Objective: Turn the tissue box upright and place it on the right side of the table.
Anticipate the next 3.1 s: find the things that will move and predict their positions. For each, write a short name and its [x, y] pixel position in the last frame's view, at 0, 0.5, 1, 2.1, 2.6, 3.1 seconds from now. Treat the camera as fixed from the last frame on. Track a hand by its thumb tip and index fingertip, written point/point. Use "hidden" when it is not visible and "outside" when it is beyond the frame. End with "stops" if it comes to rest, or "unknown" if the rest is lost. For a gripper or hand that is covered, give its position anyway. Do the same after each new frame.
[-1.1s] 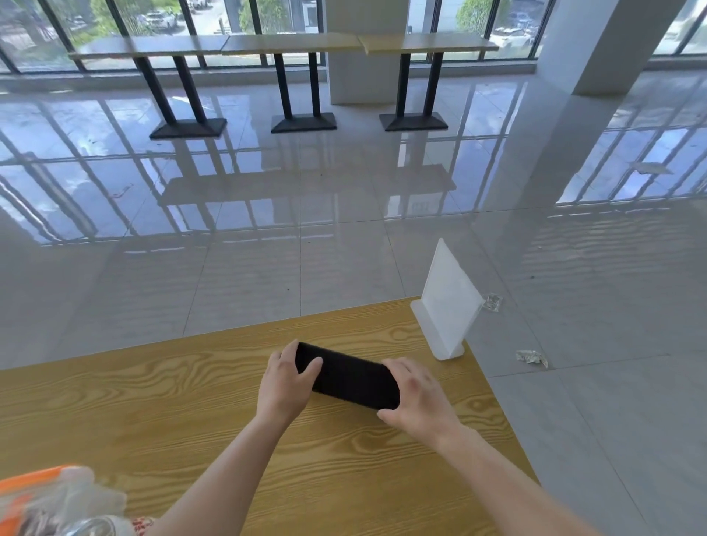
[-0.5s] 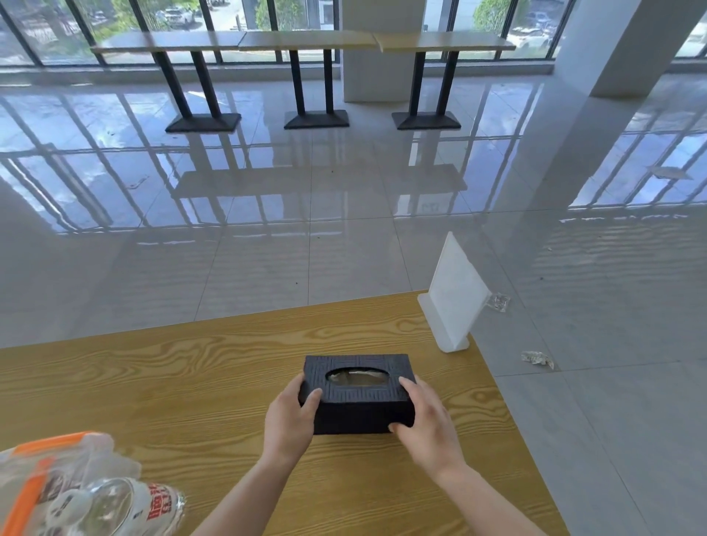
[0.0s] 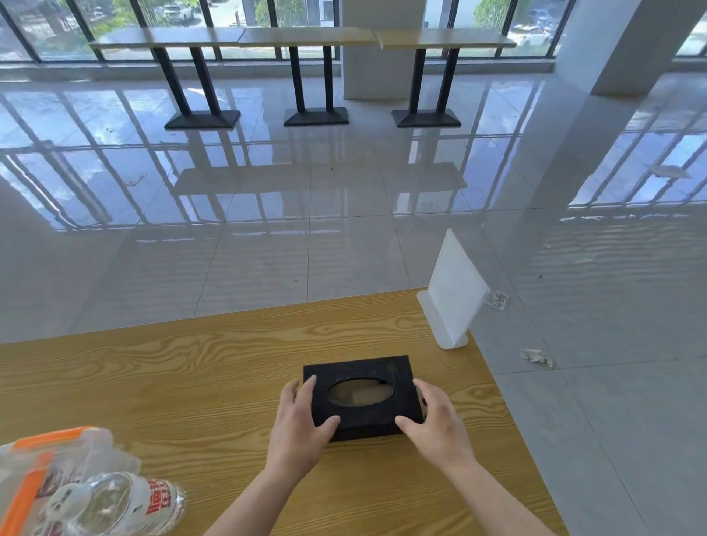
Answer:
black tissue box: [361, 396] [361, 390] [374, 363] [380, 324] stops
left hand: [336, 414]/[310, 373] [340, 439]/[343, 401] [353, 412]/[361, 377] [365, 361]/[372, 334] stops
right hand: [397, 417]/[416, 375] [390, 422]/[385, 392] [404, 384]/[397, 359] [411, 341]/[402, 320] stops

